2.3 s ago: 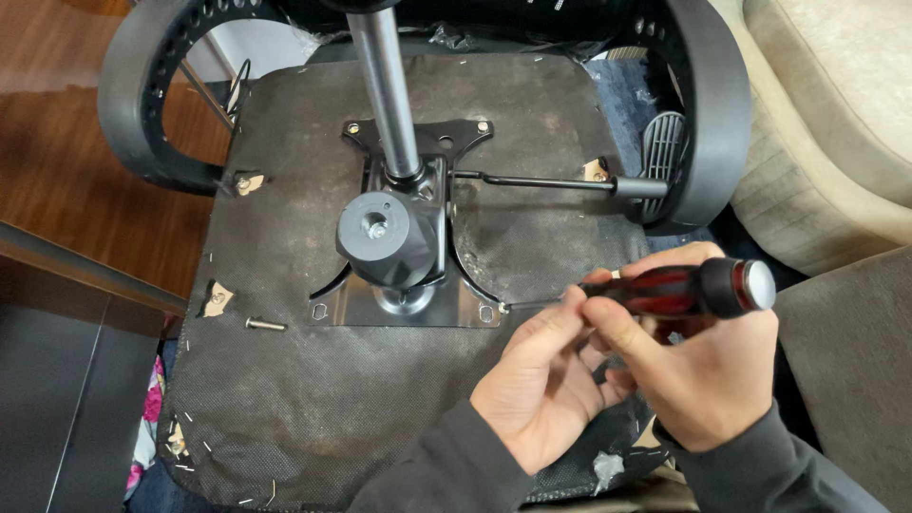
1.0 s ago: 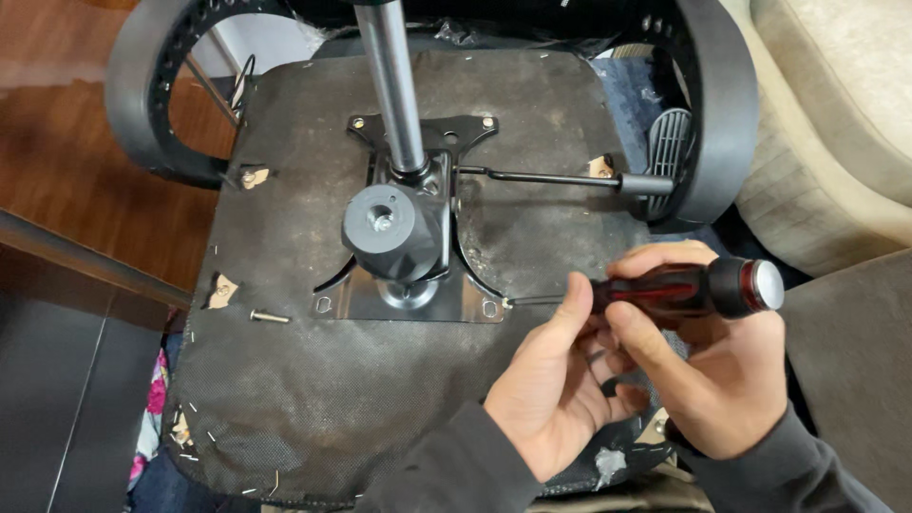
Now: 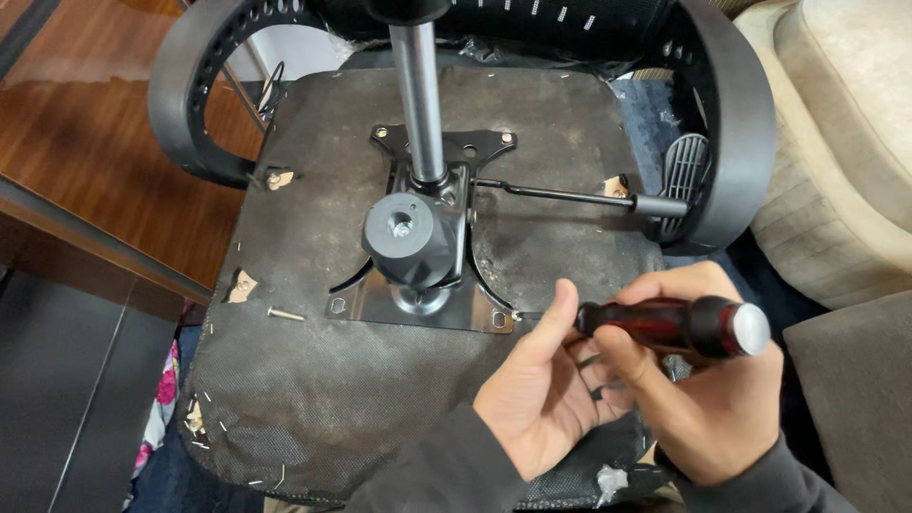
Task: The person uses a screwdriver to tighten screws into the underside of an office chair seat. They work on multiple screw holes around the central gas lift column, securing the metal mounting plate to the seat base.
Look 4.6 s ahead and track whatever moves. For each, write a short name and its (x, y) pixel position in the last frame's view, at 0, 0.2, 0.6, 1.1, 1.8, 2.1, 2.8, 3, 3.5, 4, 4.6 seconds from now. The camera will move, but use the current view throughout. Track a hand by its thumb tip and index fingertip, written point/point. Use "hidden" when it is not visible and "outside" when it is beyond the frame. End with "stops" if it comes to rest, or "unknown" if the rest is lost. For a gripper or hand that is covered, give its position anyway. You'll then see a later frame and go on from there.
red and black screwdriver: (648, 322) (654, 313) (663, 300) (657, 303) (650, 299) (644, 305) (643, 329) (645, 327) (639, 305) (651, 300) (655, 310)
left hand: (561, 290)/(607, 328) (575, 285)/(610, 326) (585, 297)/(602, 318) (582, 289)/(608, 336) (561, 292)/(607, 325) (565, 280)/(599, 327) (569, 299)/(615, 327) (572, 272)/(619, 309) (556, 278)/(597, 316) (567, 267)/(614, 315) (569, 303)/(606, 321)
right hand: (610, 338)/(637, 298) (600, 334)/(637, 276) (610, 302)/(663, 270) (617, 317)/(642, 265) (609, 319)/(642, 275) (614, 337)/(638, 283) (589, 340)/(643, 294) (605, 345)/(630, 285) (610, 329)/(645, 271) (619, 319)/(658, 266) (610, 315)/(676, 274)

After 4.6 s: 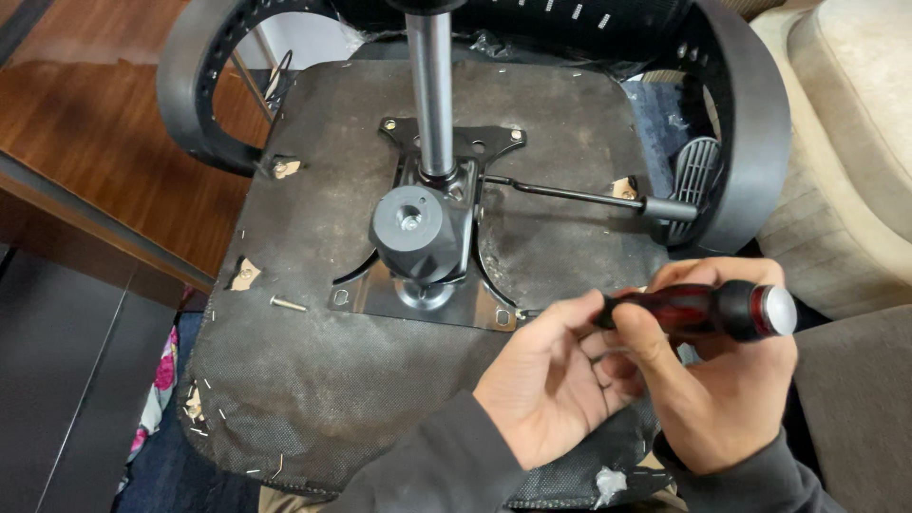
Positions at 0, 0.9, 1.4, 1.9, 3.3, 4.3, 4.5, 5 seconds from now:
red and black screwdriver: (667, 311) (674, 322) (683, 330) (679, 325) (669, 323) (658, 334) (670, 335) (661, 345)
left hand: (579, 300)/(616, 320) (587, 299)/(611, 329) (590, 303)/(627, 326) (598, 310)/(627, 333) (583, 293)/(628, 320) (576, 282)/(621, 324) (596, 317)/(625, 339) (583, 298)/(618, 330)
right hand: (621, 314)/(690, 275) (626, 332)/(669, 288) (627, 327)/(682, 294) (617, 329)/(681, 287) (624, 354)/(673, 285) (616, 360)/(645, 309) (603, 332)/(661, 295) (591, 345)/(643, 302)

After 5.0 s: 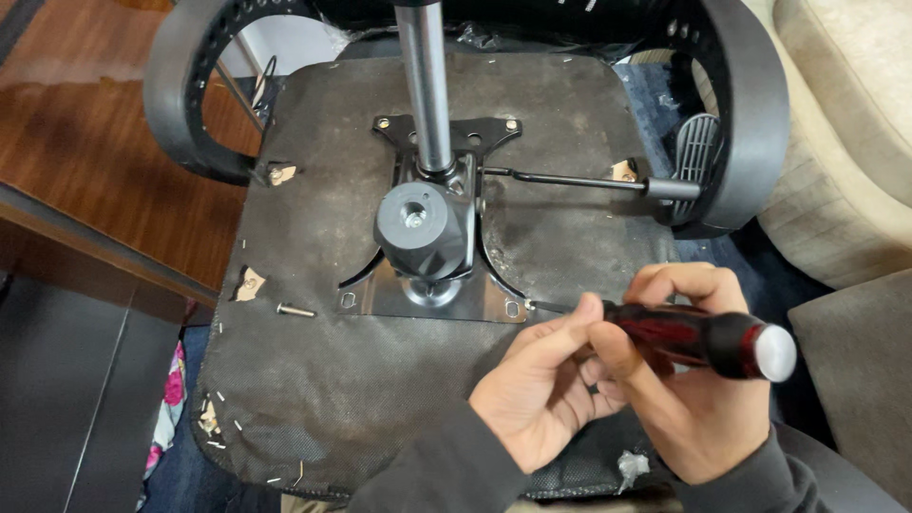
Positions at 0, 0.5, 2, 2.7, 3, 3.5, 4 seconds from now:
red and black screwdriver: (667, 332) (667, 330) (672, 324) (658, 295) (661, 310) (652, 303) (654, 318)
left hand: (586, 288)/(622, 318) (583, 287)/(619, 323) (584, 297)/(607, 329) (571, 281)/(614, 327) (576, 277)/(618, 314) (568, 274)/(608, 310) (573, 271)/(619, 311)
right hand: (596, 335)/(647, 289) (595, 329)/(634, 277) (642, 343)/(668, 275) (620, 317)/(641, 271) (604, 327)/(650, 266) (604, 338)/(635, 270) (607, 339)/(630, 285)

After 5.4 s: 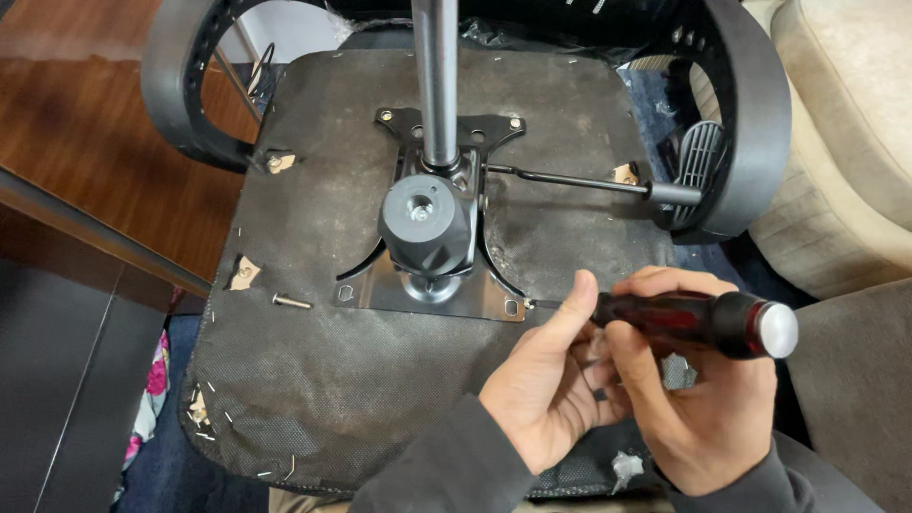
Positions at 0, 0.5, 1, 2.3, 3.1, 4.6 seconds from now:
red and black screwdriver: (667, 316) (654, 330) (663, 317) (691, 264) (700, 257) (581, 270)
left hand: (577, 282)/(613, 326) (578, 284)/(631, 313) (575, 296)/(620, 327) (515, 313)/(502, 281) (531, 309)/(530, 295) (515, 283)/(518, 272)
right hand: (617, 337)/(653, 290) (603, 346)/(631, 302) (596, 320)/(631, 289) (648, 260)/(687, 244) (656, 259)/(671, 250) (537, 305)/(557, 295)

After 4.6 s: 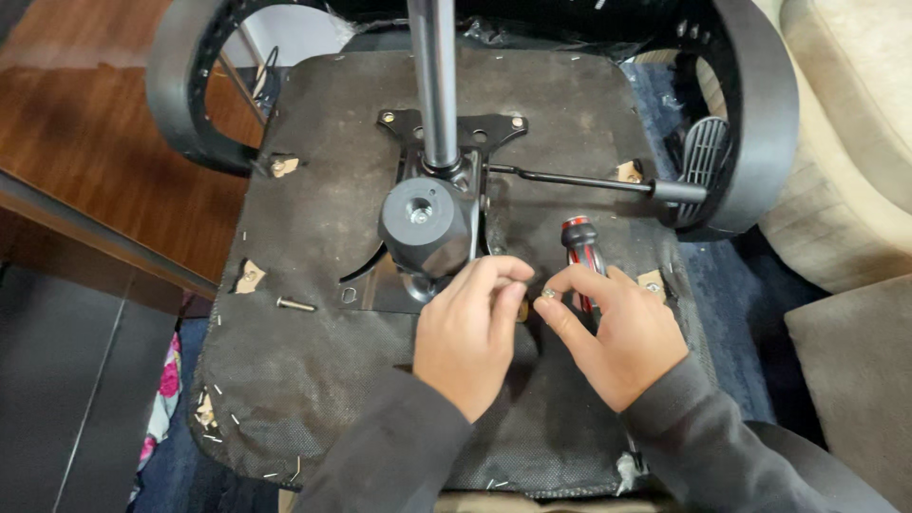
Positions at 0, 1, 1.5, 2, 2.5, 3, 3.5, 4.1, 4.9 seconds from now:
red and black screwdriver: (586, 271) (624, 298) (698, 307) outside outside outside outside outside outside
silver screw: (549, 295) (518, 267) stops
left hand: (518, 285)/(521, 274) (454, 310)/(380, 246) (613, 368)/(616, 342) (699, 394)/(712, 391) (765, 444)/(775, 443) (765, 449)/(771, 448) (751, 454)/(763, 453) (734, 443)/(757, 424) (791, 464)/(804, 449)
right hand: (541, 307)/(561, 297) (593, 332)/(587, 312) (667, 311)/(682, 265) outside outside outside outside (875, 443)/(902, 395) (847, 440)/(876, 396)

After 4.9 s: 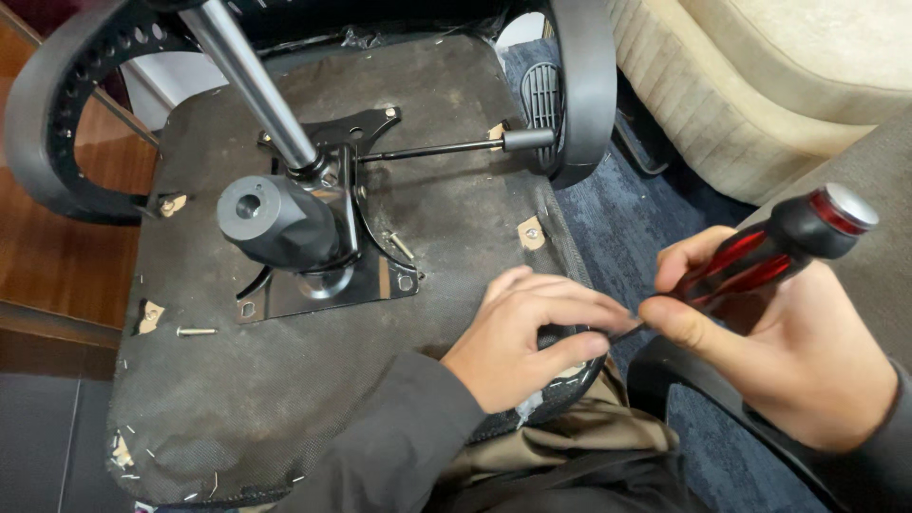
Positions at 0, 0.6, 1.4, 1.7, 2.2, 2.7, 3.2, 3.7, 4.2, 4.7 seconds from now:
red and black screwdriver: (720, 278) (699, 267) (695, 254) (695, 252) (703, 261) (693, 266) (696, 257) (702, 246) (689, 231) (679, 227)
left hand: (601, 350)/(616, 335) (634, 335)/(632, 303) (638, 311)/(650, 287) (635, 312)/(652, 281) (638, 300)/(662, 281) (629, 298)/(656, 280) (661, 324)/(661, 269) (644, 297)/(666, 267) (634, 281)/(656, 258) (635, 294)/(651, 258)
right hand: (649, 317)/(666, 274) (671, 305)/(679, 249) (679, 273)/(673, 226) (672, 284)/(686, 224) (679, 286)/(685, 236) (676, 300)/(673, 244) (683, 284)/(678, 237) (686, 269)/(688, 231) (681, 270)/(678, 228) (680, 260)/(666, 209)

